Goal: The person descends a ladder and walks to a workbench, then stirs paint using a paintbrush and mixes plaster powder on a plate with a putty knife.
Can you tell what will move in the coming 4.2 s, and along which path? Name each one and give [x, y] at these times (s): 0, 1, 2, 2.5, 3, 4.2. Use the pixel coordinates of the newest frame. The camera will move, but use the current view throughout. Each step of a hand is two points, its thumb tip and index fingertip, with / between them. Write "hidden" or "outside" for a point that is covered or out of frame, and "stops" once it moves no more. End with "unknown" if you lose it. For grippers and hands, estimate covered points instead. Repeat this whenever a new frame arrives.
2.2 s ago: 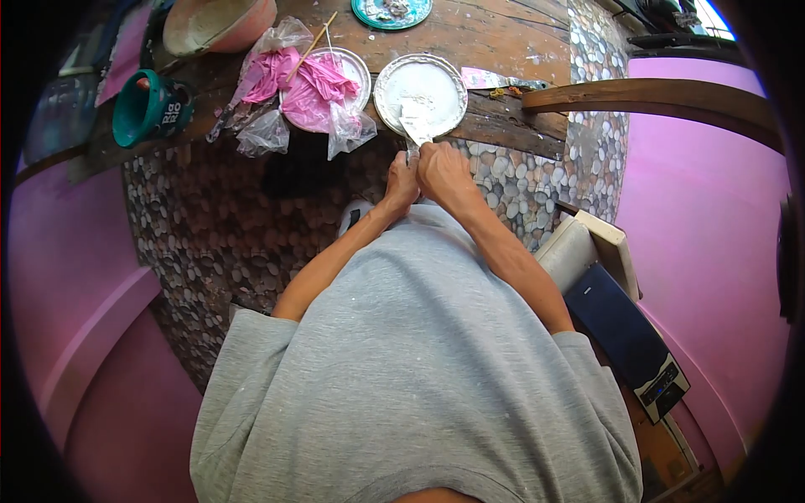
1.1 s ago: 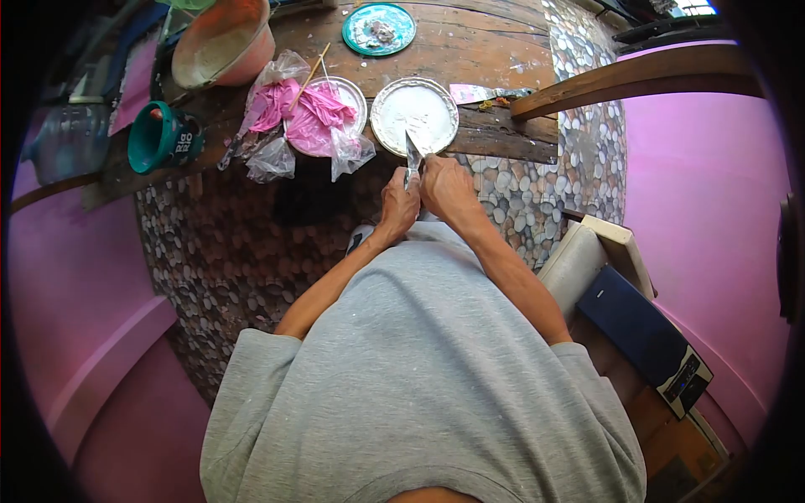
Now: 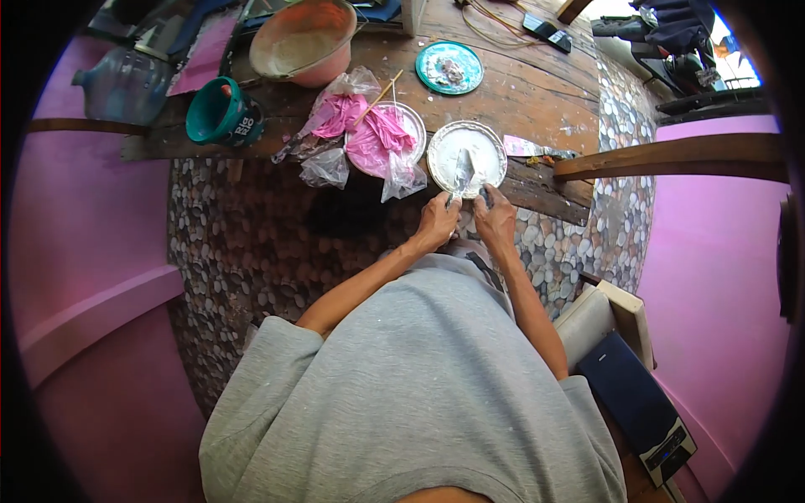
round white plate: [467, 158] [467, 158] [467, 158] [467, 162] [453, 105] [447, 43]
plaster-coated putty knife: [462, 179] [439, 166] [482, 161] [526, 172] [534, 143] [471, 68]
putty knife with dark handle: [481, 187] [513, 183] [529, 162] stops
left hand: [458, 199]/[456, 206] [439, 186]/[439, 192] [461, 192]/[451, 197] [458, 192]/[453, 188] [444, 134]/[443, 128] [444, 66]/[438, 67]
right hand: [485, 196]/[493, 182] [521, 206]/[528, 196] [479, 203]/[476, 201] [519, 207]/[516, 203] [532, 177]/[527, 174] [482, 100]/[487, 86]

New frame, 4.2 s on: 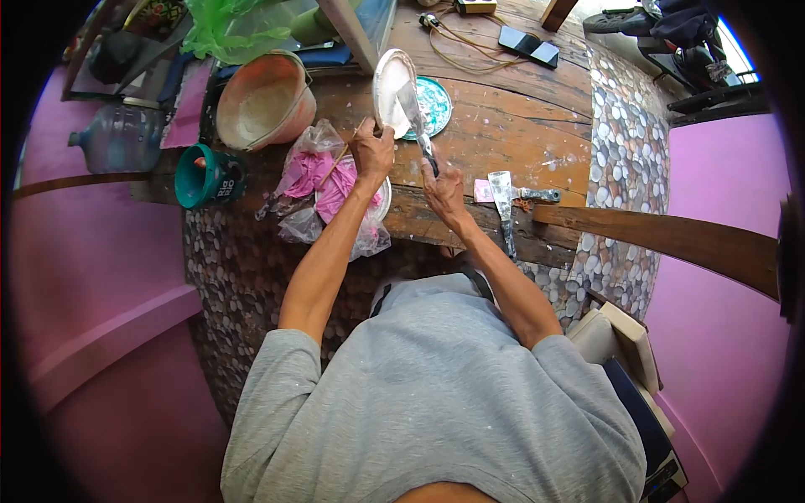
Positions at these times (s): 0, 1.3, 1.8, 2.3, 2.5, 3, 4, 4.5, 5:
round white plate: [394, 93] [204, 307] [173, 328] [143, 272] [134, 261] [133, 240] [136, 180] [156, 132] [176, 116]
plaster-coated putty knife: [418, 123] [300, 198] [220, 154] [226, 141] [215, 150] [234, 125] [252, 117] [237, 114] [237, 120]
left hand: [388, 125]/[384, 127] [214, 328]/[215, 313] [193, 347]/[192, 337] [158, 291]/[156, 282] [142, 279]/[143, 270] [137, 258]/[140, 248] [134, 199]/[140, 190] [151, 148]/[159, 140] [169, 131]/[180, 123]
right hand: [431, 160]/[438, 142] [300, 221]/[321, 201] [230, 173]/[248, 162] [231, 168]/[247, 160] [216, 174]/[232, 163] [233, 136]/[246, 131] [249, 123]/[260, 113] [235, 131]/[250, 121] [234, 141]/[251, 131]

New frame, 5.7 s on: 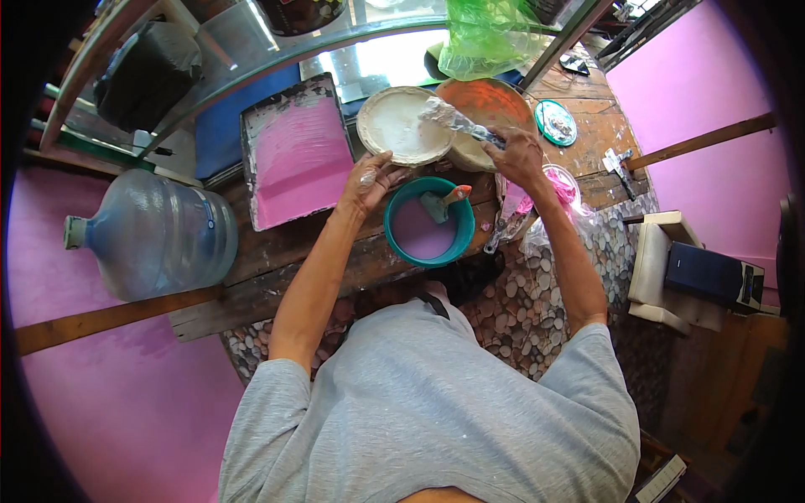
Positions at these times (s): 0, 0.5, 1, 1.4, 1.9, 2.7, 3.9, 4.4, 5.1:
round white plate: [405, 126] [395, 128] [391, 131] [400, 137] [399, 140] [389, 136] [353, 151] [354, 154] [377, 133]
plaster-coated putty knife: [460, 123] [430, 119] [473, 153] [517, 296] [505, 321] [505, 295] [504, 136] [481, 153] [481, 138]
left hand: [391, 153]/[393, 143] [376, 158]/[378, 147] [361, 167]/[375, 161] [366, 172]/[382, 170] [366, 168]/[381, 170] [359, 170]/[371, 165] [337, 176]/[341, 165] [337, 178]/[341, 167] [353, 160]/[357, 149]
right hand: [486, 143]/[490, 129] [465, 150]/[456, 128] [507, 218]/[514, 206] [512, 355]/[520, 350] [497, 373]/[502, 369] [505, 353]/[511, 347] [515, 133]/[516, 137] [495, 151]/[496, 146] [496, 154]/[505, 147]

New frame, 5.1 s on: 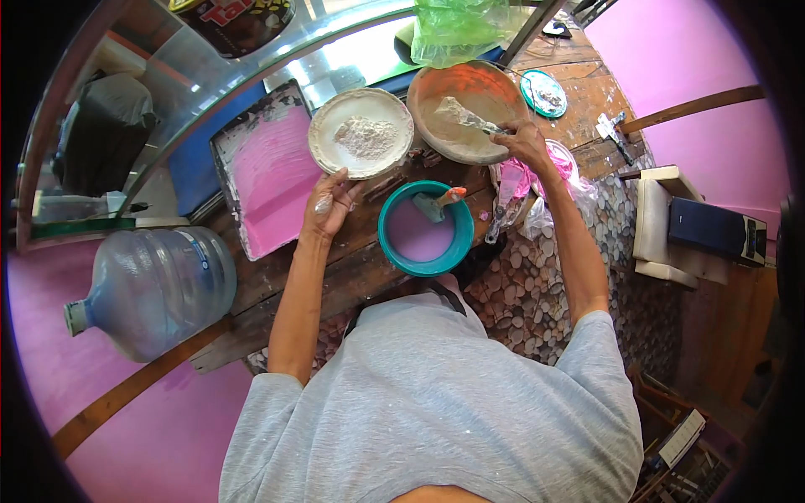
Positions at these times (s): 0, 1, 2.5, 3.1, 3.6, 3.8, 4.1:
round white plate: [361, 133] [361, 140] [301, 284] stops
plaster-coated putty knife: [470, 119] [396, 125] [358, 260] [343, 262] [350, 262] stops
left hand: [342, 172]/[343, 158] [341, 183]/[344, 166] [301, 318]/[298, 303] [309, 321]/[303, 313] [289, 365]/[292, 369] [314, 389]/[319, 393] [332, 393]/[336, 396]
right hand: [494, 141]/[501, 131] [432, 149]/[426, 131] [372, 290]/[373, 277] [371, 283]/[369, 273] [481, 105]/[482, 107] [473, 106]/[475, 109] [472, 108]/[474, 111]

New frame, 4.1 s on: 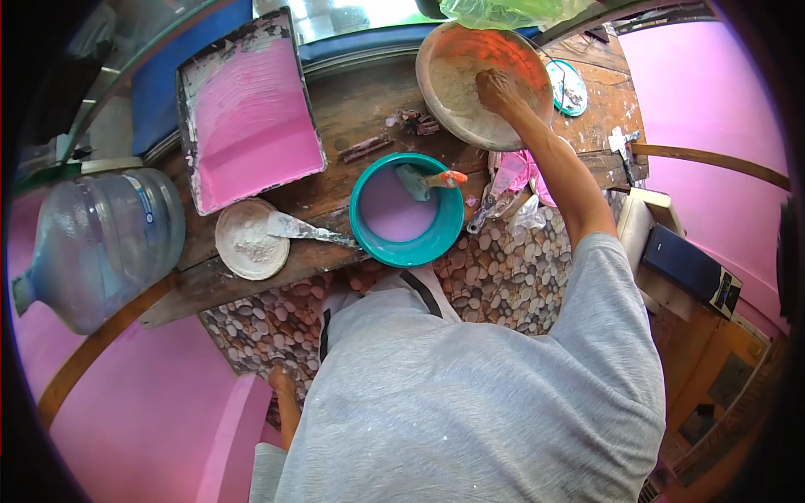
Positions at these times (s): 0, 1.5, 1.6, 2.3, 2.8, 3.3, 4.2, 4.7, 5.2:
paintbrush with orange-tipped handle: [426, 182] [426, 182] [426, 182] [418, 184] [406, 192] [446, 208] [446, 208] [420, 248] [421, 243]
left hand: [276, 358]/[279, 360] [280, 343]/[284, 346] [277, 340]/[280, 344] [263, 334]/[269, 339] [239, 319]/[239, 320] [234, 305]/[237, 304] [251, 327]/[253, 328] [251, 329]/[252, 328] [280, 292]/[281, 289]
right hand: [484, 84]/[485, 87] [498, 82]/[501, 80] [515, 83]/[518, 82] [418, 191]/[430, 166] [391, 212]/[401, 199] [472, 229]/[472, 225] [477, 258]/[461, 252] [420, 292]/[429, 274] [429, 287]/[432, 272]

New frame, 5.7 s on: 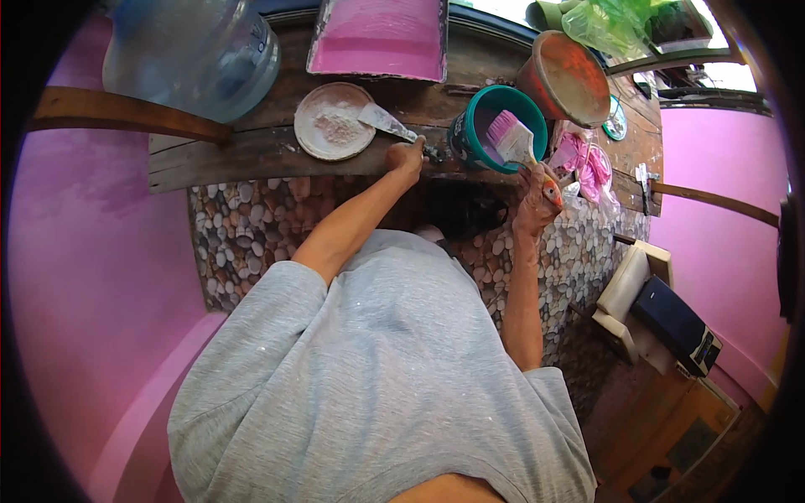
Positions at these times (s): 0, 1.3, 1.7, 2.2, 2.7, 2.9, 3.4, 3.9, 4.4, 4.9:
plaster-coated putty knife: [396, 128] [308, 155] [304, 148] [305, 137] [322, 139] [330, 145] [330, 143] [325, 143] [325, 140] [336, 134]
paintbrush with orange-tipped handle: [522, 151] [358, 111] [338, 113] [339, 114] [368, 118] [395, 116] [534, 139] [500, 126] [520, 136] [529, 147]
left hand: [426, 137]/[423, 151] [312, 170]/[311, 176] [310, 167]/[302, 167] [310, 155]/[296, 133] [326, 164]/[311, 136] [335, 169]/[319, 139] [336, 166]/[322, 158] [323, 168]/[315, 157] [320, 164]/[311, 135] [330, 160]/[330, 123]
right hand: [540, 169]/[539, 164] [375, 116]/[379, 108] [345, 123]/[351, 112] [346, 123]/[353, 114] [375, 130]/[380, 122] [415, 122]/[416, 120] [561, 159]/[553, 155] [505, 120]/[510, 128] [545, 140]/[540, 143] [559, 167]/[551, 165]

